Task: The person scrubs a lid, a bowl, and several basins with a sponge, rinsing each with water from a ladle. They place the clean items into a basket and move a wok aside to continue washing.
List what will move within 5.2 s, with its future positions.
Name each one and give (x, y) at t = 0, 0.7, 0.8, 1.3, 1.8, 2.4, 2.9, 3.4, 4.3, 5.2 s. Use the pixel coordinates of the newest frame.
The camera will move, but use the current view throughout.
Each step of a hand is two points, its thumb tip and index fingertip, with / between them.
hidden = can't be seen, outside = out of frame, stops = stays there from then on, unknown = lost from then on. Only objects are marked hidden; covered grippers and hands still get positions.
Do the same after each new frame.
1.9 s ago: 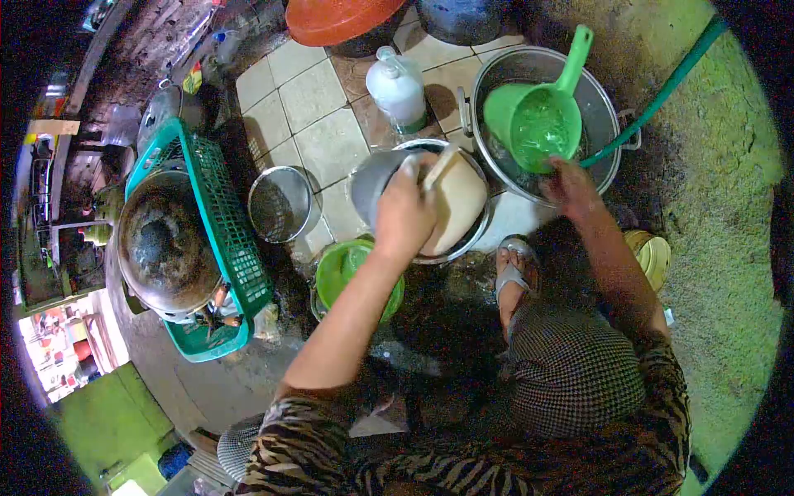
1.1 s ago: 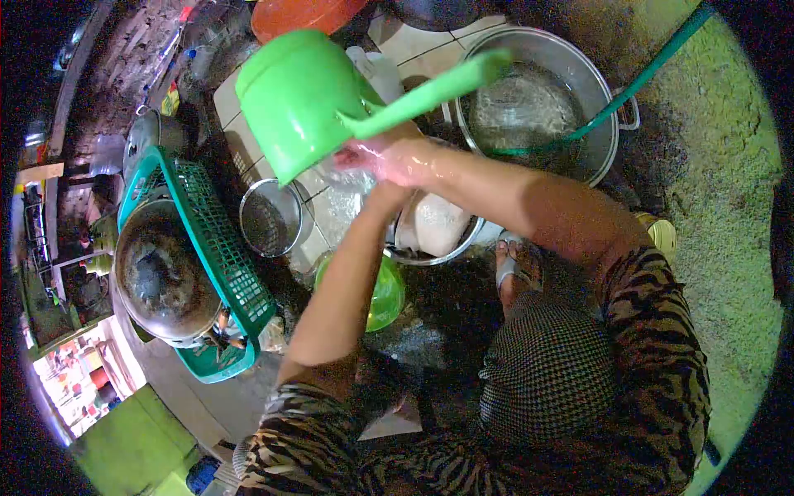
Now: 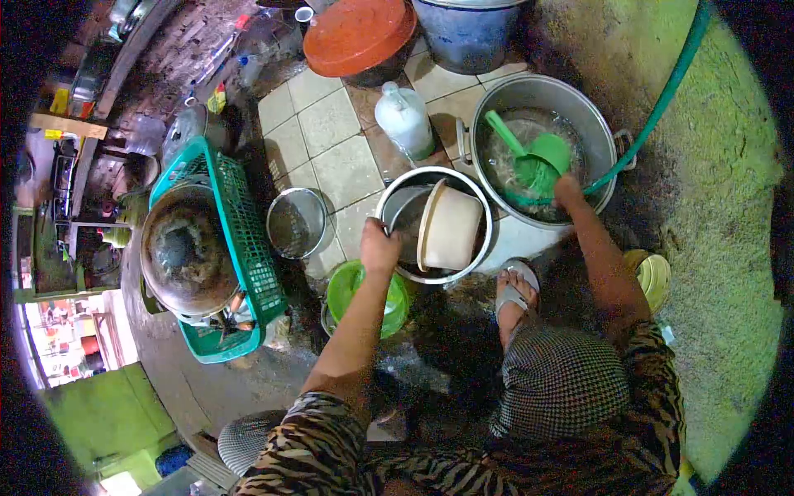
green plastic water ladle: (542, 161) (412, 95) (376, 93) (426, 87) (532, 171) (486, 168) stops
small grey metal pot: (407, 213) (411, 186) (415, 217) (394, 209) (405, 210) (395, 229) stops
large wok with scorched brown underside: (189, 250) (189, 250) (189, 250) (189, 250) (189, 250) (189, 250) (191, 255) (188, 256) (188, 415) (175, 259)
left hand: (398, 231)/(382, 223) (370, 186)/(362, 171) (377, 195)/(372, 181) (394, 222)/(406, 195) (357, 221)/(331, 199) (188, 334)/(194, 337) (178, 310)/(185, 312) (155, 300)/(168, 298) (210, 468)/(210, 456) (172, 368)/(174, 355)
right hand: (555, 178)/(560, 176) (409, 136)/(403, 130) (383, 135)/(376, 133) (431, 122)/(425, 120) (521, 177)/(518, 179) (532, 254)/(532, 208) (518, 261)/(521, 236) (498, 268)/(505, 243) (347, 321)/(354, 298) (117, 308)/(130, 299)

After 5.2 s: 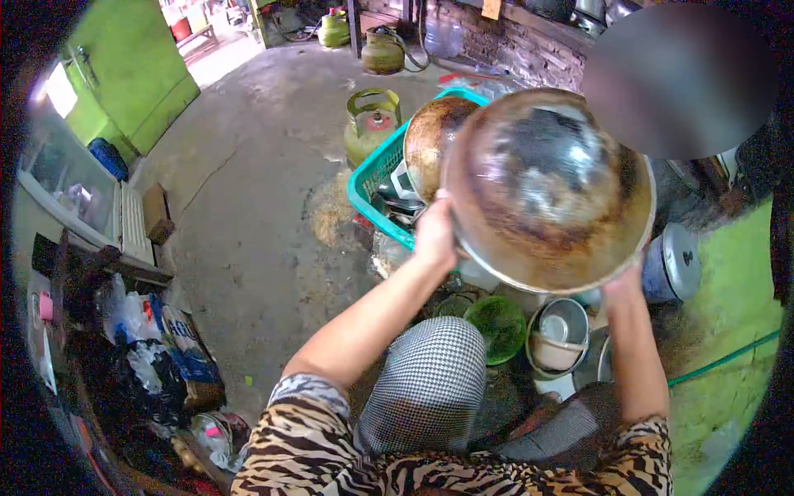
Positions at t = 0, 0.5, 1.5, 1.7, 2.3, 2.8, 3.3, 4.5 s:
large wok with scorched brown underside: (548, 188) (628, 246) (629, 298) (630, 298) (630, 309) (630, 302) (605, 319) (497, 71)
wok with dark underside and pale handles: (432, 143) (432, 143) (456, 98) (447, 46) (396, 70) (391, 83) (465, 84) (465, 84)
left hand: (441, 194)/(458, 195) (453, 158)/(439, 155) (410, 38)/(412, 48) (440, 20)/(430, 9) (399, 95)/(401, 90) (391, 119)/(393, 110) (595, 276)/(625, 236) (403, 94)/(406, 90)
right hand: (634, 214)/(611, 204) (699, 268)/(683, 255) (688, 292)/(672, 287) (688, 291)/(672, 285) (684, 298)/(668, 294) (671, 295)/(659, 296) (645, 331)/(643, 339) (649, 335)/(646, 326)

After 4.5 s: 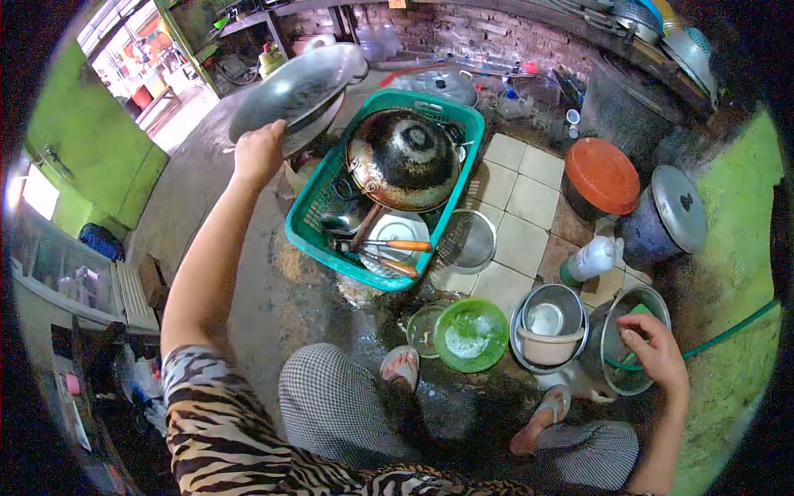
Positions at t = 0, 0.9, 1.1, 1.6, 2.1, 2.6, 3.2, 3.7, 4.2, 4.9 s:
green plastic water ladle: (639, 316) (639, 316) (639, 316) (639, 316) (639, 316) (639, 316) (639, 316) (647, 332) (635, 322) (616, 334)
large wok with scorched brown underside: (298, 94) (303, 116) (310, 120) (310, 120) (310, 120) hidden hidden hidden hidden hidden
blackened wok with black handles: (403, 159) (403, 159) (403, 159) (399, 157) (333, 61) (287, 116) stops
left hand: (275, 138)/(278, 133) (296, 136)/(297, 128) (333, 123)/(329, 119) (340, 128)/(343, 144) (312, 80)/(308, 63) (300, 138)/(299, 130) (399, 153)/(394, 124) (533, 307)/(532, 299) (521, 326)/(519, 320) (555, 287)/(553, 292)
right hand: (627, 336)/(624, 324) (615, 314)/(612, 314) (614, 317)/(611, 317) (616, 332)/(614, 331) (621, 340)/(619, 337) (623, 343)/(622, 340) (622, 348)/(619, 344) (654, 334)/(655, 339) (641, 350)/(641, 339) (612, 354)/(618, 354)

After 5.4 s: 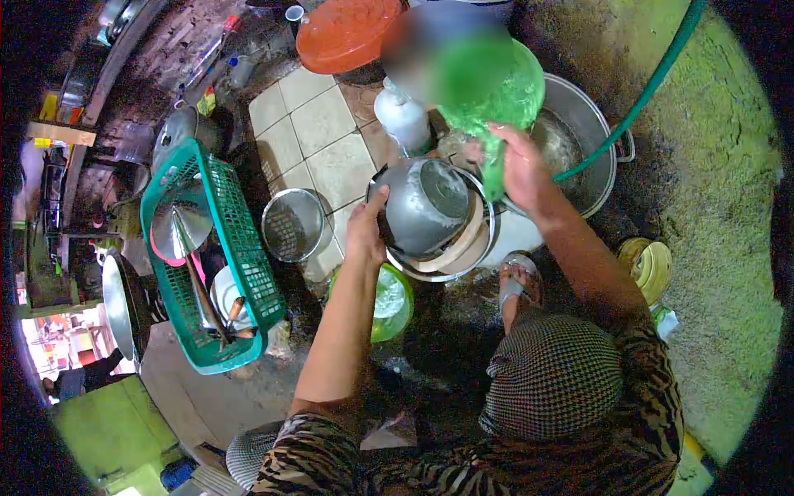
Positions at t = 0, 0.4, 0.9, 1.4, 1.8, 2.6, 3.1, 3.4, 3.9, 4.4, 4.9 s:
green plastic water ladle: (489, 84) (336, 31) (481, 44) (531, 130) stops
small grey metal pot: (419, 206) (407, 186) (373, 197) (536, 159) (528, 186) (527, 191) (544, 191) (548, 168) (504, 218) (517, 222) (161, 205)
left hand: (379, 189)/(391, 192) (394, 173)/(385, 159) (343, 185)/(341, 180) (524, 101)/(515, 117) (510, 136)/(517, 154) (505, 172)/(504, 174) (518, 148)/(521, 158) (516, 140)/(517, 160) (432, 211)/(459, 228) (528, 288)/(519, 268) (135, 244)/(142, 229)
right hand: (505, 122)/(484, 122) (350, 67)/(329, 66) (504, 75)/(496, 87) (576, 120)/(567, 122) (535, 154)/(545, 165) (525, 176)/(520, 176) (549, 182)/(556, 178) (595, 153)/(595, 147) (569, 198)/(573, 193) (565, 201)/(570, 197) (569, 195)/(575, 199)

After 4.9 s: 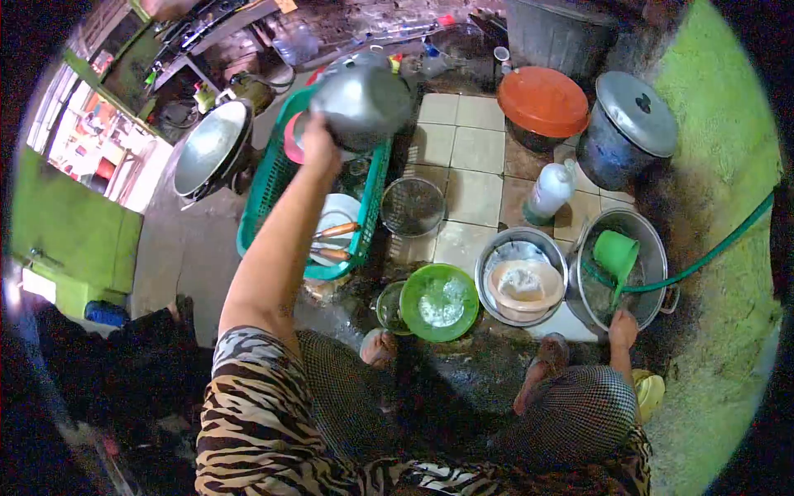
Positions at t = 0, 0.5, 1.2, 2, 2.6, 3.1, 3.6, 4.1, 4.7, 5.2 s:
green plastic water ladle: (615, 253) (615, 253) (603, 261) (589, 255) (580, 228) (566, 191) (650, 256) (677, 231) (619, 257) (619, 257)
beige plastic bowl: (525, 286) (525, 286) (525, 286) (522, 250) (489, 236) (505, 224) (545, 230) (607, 288) (584, 289) (590, 295)
left hand: (324, 110)/(335, 107) (337, 129)/(340, 134) (532, 311)/(538, 294) (496, 247)/(511, 242) (508, 267)/(504, 257) (519, 257)/(522, 246) (521, 205)/(538, 207) (625, 272)/(617, 275) (590, 323)/(586, 316) (589, 317)/(589, 310)
right hand: (621, 310)/(622, 316) (617, 313)/(622, 312) (603, 286)/(610, 285) (609, 294)/(618, 297) (612, 272)/(622, 264) (600, 248)/(601, 239) (660, 274)/(669, 279) (683, 262)/(682, 272) (595, 286)/(591, 285) (600, 278)/(593, 280)

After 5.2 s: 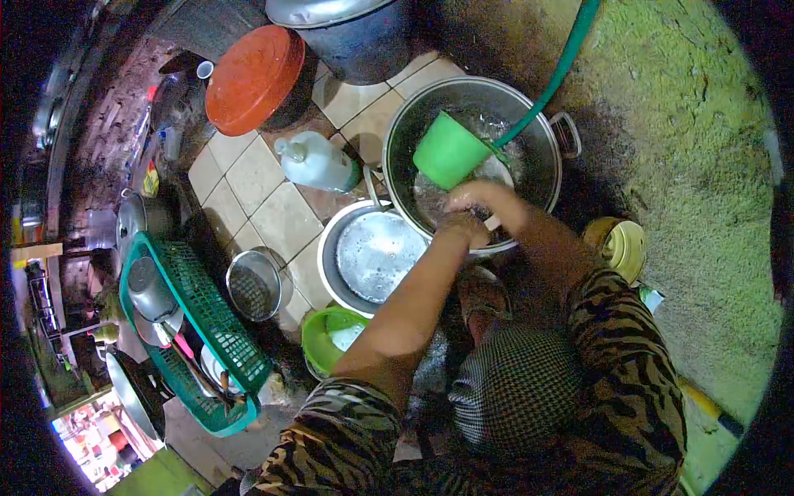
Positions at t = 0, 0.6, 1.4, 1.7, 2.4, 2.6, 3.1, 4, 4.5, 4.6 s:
green plastic water ladle: (450, 151) (450, 151) (450, 151) (450, 151) (450, 151) (450, 151) (450, 151) (450, 151) (473, 148) (460, 149)
beige plastic bowl: (469, 196) (452, 193) (431, 228) (418, 260) (217, 338) (140, 305) (128, 301) (148, 298) stops
left hand: (481, 232)/(478, 218) (474, 219)/(469, 200) (358, 243)/(386, 229) (350, 287)/(377, 282) (176, 352)/(180, 351) (130, 335)/(149, 336) (131, 317)/(147, 321) (338, 345)/(321, 333) (334, 345)/(329, 341) (298, 334)/(295, 334)
right hand: (451, 192)/(449, 194) (457, 190)/(453, 194) (525, 216)/(525, 208) (517, 213)/(517, 200) (483, 267)/(498, 236) (488, 268)/(497, 237) (493, 268)/(499, 235) (497, 242)/(493, 222) (466, 181)/(464, 180) (468, 181)/(472, 173)

